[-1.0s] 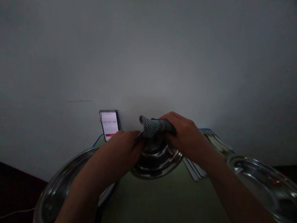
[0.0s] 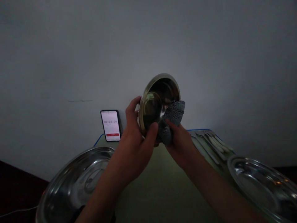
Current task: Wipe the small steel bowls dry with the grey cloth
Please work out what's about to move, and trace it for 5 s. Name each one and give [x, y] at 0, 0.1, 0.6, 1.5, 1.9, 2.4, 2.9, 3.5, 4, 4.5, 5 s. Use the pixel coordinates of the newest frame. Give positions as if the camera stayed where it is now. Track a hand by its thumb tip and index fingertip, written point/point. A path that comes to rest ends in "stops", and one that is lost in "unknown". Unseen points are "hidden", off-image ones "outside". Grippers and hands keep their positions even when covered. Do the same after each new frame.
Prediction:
small steel bowl: [159, 107] [162, 104] [160, 141] [155, 122] [153, 118] [151, 123] [147, 116] [152, 104] [148, 109] [153, 101] [145, 117]
grey cloth: [171, 119] [177, 116] [171, 117] [178, 119] [172, 111] [170, 119] [170, 116] [163, 119] [169, 109] [162, 118] [163, 112]
left hand: [158, 124]/[142, 98] [158, 124]/[143, 100] [147, 135]/[150, 141] [147, 123]/[147, 116] [149, 121]/[146, 113] [148, 123]/[144, 118] [143, 115]/[140, 106] [141, 111]/[133, 103] [134, 106]/[130, 95] [139, 111]/[133, 97] [132, 109]/[137, 110]
right hand: [167, 117]/[165, 114] [169, 116]/[169, 111] [173, 122]/[172, 120] [191, 104]/[181, 101] [165, 132]/[169, 101] [179, 132]/[163, 125] [156, 135]/[153, 122] [150, 137]/[141, 121] [155, 130]/[151, 115] [149, 136]/[138, 118] [159, 129]/[151, 127]

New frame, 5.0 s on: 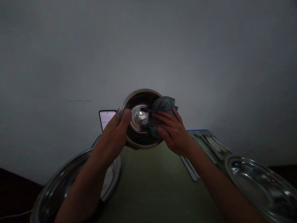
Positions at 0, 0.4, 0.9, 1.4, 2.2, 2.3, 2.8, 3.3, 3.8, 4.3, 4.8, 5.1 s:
small steel bowl: [144, 118] [147, 125] [152, 158] [155, 128] [159, 123] [159, 132] [150, 174] [152, 120] [160, 139] [166, 163] [161, 138] [162, 114]
grey cloth: [162, 113] [165, 117] [159, 128] [176, 114] [176, 117] [174, 122] [161, 144] [175, 115] [175, 119] [163, 137] [179, 110] [180, 113]
left hand: [132, 110]/[136, 111] [136, 114]/[142, 114] [152, 134]/[156, 135] [149, 120]/[152, 112] [147, 133]/[152, 106] [146, 134]/[154, 113] [143, 154]/[161, 148] [144, 122]/[142, 113] [148, 131]/[143, 144] [151, 153]/[150, 164] [149, 136]/[152, 138] [159, 126]/[152, 115]
right hand: [158, 130]/[150, 128] [165, 123]/[174, 102] [158, 131]/[158, 122] [171, 112]/[169, 116] [171, 115]/[174, 111] [169, 117]/[174, 113] [159, 142]/[160, 140] [171, 114]/[171, 109] [173, 121]/[171, 115] [175, 135]/[161, 131] [174, 115]/[177, 110] [177, 110]/[177, 108]

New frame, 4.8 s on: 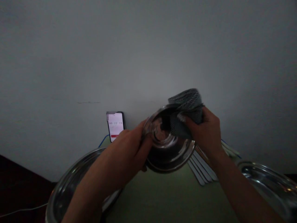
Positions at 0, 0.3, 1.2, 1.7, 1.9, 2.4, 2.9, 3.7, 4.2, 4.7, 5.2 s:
small steel bowl: [168, 138] [168, 116] [164, 142] [168, 107] [173, 105] [166, 117] [162, 142] [161, 147] [162, 147] [168, 117] [166, 130]
grey cloth: [185, 111] [186, 115] [163, 135] [191, 108] [180, 115] [188, 106] [160, 131] [159, 136] [160, 135] [191, 110] [183, 116]
left hand: [156, 136]/[158, 138] [166, 126]/[158, 116] [149, 143]/[153, 141] [160, 124]/[158, 119] [169, 124]/[163, 116] [163, 128]/[154, 104] [152, 139]/[155, 140] [150, 143]/[151, 144] [150, 144]/[152, 146] [159, 128]/[156, 110] [160, 130]/[156, 124]
right hand: [180, 116]/[183, 111] [183, 112]/[183, 109] [176, 132]/[165, 129] [184, 110]/[177, 110] [174, 114]/[165, 114] [182, 115]/[181, 107] [174, 132]/[164, 127] [169, 136]/[162, 130] [167, 135]/[162, 130] [186, 111]/[187, 106] [179, 118]/[178, 112]

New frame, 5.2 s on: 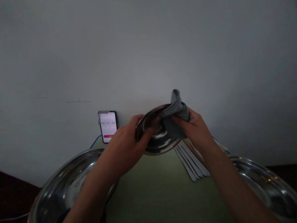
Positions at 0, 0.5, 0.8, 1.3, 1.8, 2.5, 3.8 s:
small steel bowl: [159, 129] [156, 160] [155, 132] [157, 123] [159, 135] [152, 131] [157, 123]
grey cloth: [175, 115] [157, 129] [175, 111] [171, 117] [167, 115] [171, 113] [192, 98]
left hand: [151, 129]/[148, 124] [153, 137]/[150, 148] [144, 119]/[145, 119] [153, 125]/[148, 113] [149, 128]/[151, 118] [151, 123]/[151, 114] [137, 109]/[153, 109]
right hand: [172, 117]/[171, 111] [160, 132]/[156, 124] [171, 115]/[173, 108] [167, 119]/[168, 112] [172, 120]/[170, 111] [169, 117]/[168, 110] [197, 99]/[188, 100]

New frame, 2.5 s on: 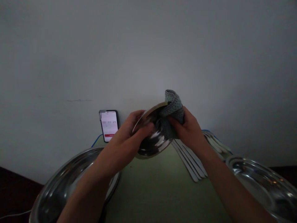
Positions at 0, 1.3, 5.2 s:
small steel bowl: [154, 130] [159, 122] hidden
grey cloth: [172, 112] [195, 97] [166, 123]
left hand: [153, 122]/[153, 113] [138, 109]/[154, 108] unknown
right hand: [170, 116]/[170, 109] [200, 98]/[190, 99] [153, 133]/[149, 116]

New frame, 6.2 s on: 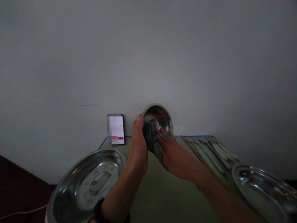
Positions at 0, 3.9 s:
small steel bowl: [157, 124] [163, 123]
grey cloth: [154, 139] [173, 130]
left hand: [141, 118]/[149, 117] [146, 124]/[148, 114]
right hand: [154, 146]/[147, 135] [167, 128]/[179, 115]

